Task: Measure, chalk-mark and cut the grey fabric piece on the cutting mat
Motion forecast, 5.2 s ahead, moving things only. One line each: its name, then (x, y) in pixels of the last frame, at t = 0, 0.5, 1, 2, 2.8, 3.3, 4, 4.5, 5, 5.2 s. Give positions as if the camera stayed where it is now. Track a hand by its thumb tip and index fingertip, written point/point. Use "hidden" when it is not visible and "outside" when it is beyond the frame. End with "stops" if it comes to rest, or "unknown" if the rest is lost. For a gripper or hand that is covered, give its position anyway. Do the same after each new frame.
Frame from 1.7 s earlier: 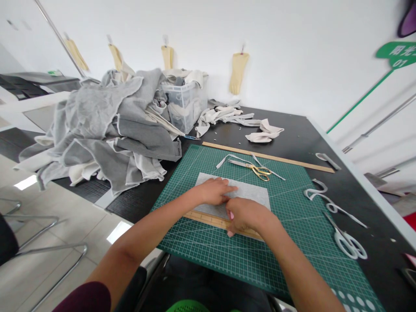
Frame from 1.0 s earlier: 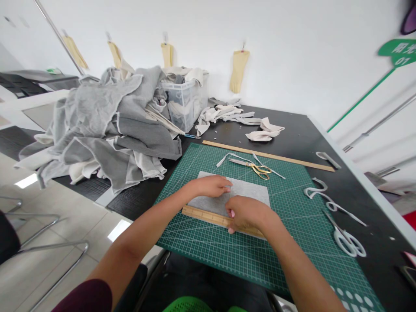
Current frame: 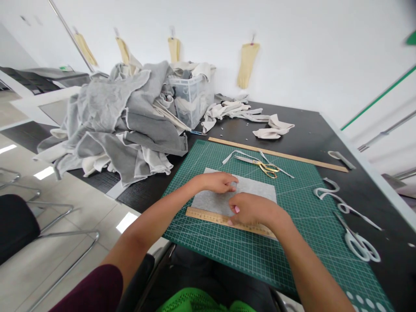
pink tailor's chalk: (237, 209) (235, 208) (238, 202) (244, 189) (245, 189) (244, 189) (245, 188) (245, 189) (257, 182) (258, 182)
short wooden ruler: (233, 223) (235, 223) (241, 225) (240, 227) (243, 229) (242, 226) stops
left hand: (234, 190)/(237, 189) (246, 182)/(236, 188) (247, 196)/(241, 197) (241, 233)/(237, 226) (243, 232)/(240, 226) (243, 230)/(240, 224) (240, 227)/(241, 224) stops
right hand: (231, 227)/(236, 217) (230, 227)/(232, 216) (232, 222)/(227, 210) (239, 196)/(242, 197) (237, 196)/(243, 196) (238, 196)/(243, 195) (238, 196)/(243, 195) (238, 197)/(242, 195) (246, 187)/(250, 189) (251, 186)/(252, 185)

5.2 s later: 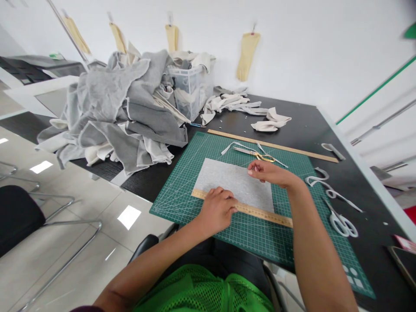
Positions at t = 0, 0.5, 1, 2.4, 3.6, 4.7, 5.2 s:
pink tailor's chalk: (254, 169) (243, 174) (240, 178) (245, 193) (268, 207) (251, 195) (240, 197)
right hand: (248, 173)/(249, 173) (241, 177)/(238, 171) (239, 181)/(240, 180) (245, 197)/(243, 197) (268, 204)/(265, 207) (252, 200)/(250, 195) (242, 196)/(237, 196)

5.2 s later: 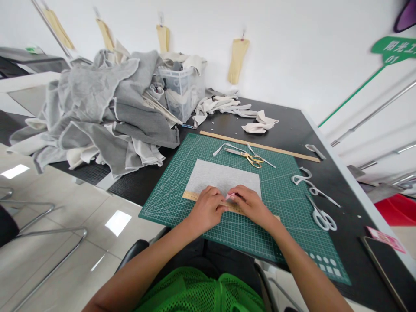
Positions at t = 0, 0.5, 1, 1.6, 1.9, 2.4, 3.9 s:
pink tailor's chalk: (230, 197) (230, 197) (240, 195) (262, 207) stops
right hand: (232, 196)/(228, 196) (232, 196)/(227, 199) (242, 194)/(239, 195) (260, 204)/(262, 210) stops

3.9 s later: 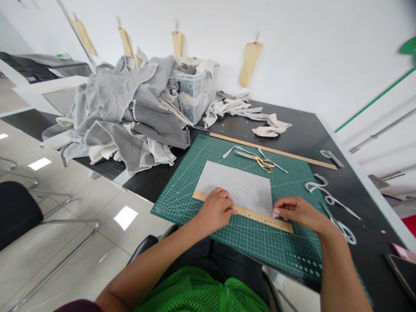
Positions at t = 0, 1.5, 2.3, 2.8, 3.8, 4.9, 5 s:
pink tailor's chalk: (276, 214) (267, 207) (264, 207) stops
left hand: (238, 212)/(234, 213) (243, 215)/(227, 183) unknown
right hand: (274, 212)/(276, 215) (265, 208)/(268, 209) (263, 209)/(265, 208) stops

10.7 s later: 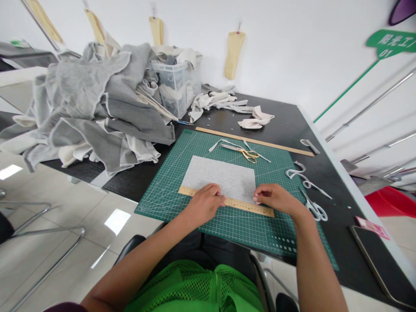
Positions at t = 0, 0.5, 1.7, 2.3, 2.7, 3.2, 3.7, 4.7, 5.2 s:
pink tailor's chalk: (255, 199) (251, 196) (254, 197) (253, 196) (253, 195) (254, 196) (253, 196) (269, 178) (266, 183)
right hand: (254, 199)/(255, 201) (249, 193)/(251, 197) (252, 197)/(254, 203) (251, 198)/(254, 202) (251, 198)/(254, 201) (251, 197)/(253, 202) (251, 197)/(254, 202) (270, 169)/(268, 171) (252, 182)/(253, 184)

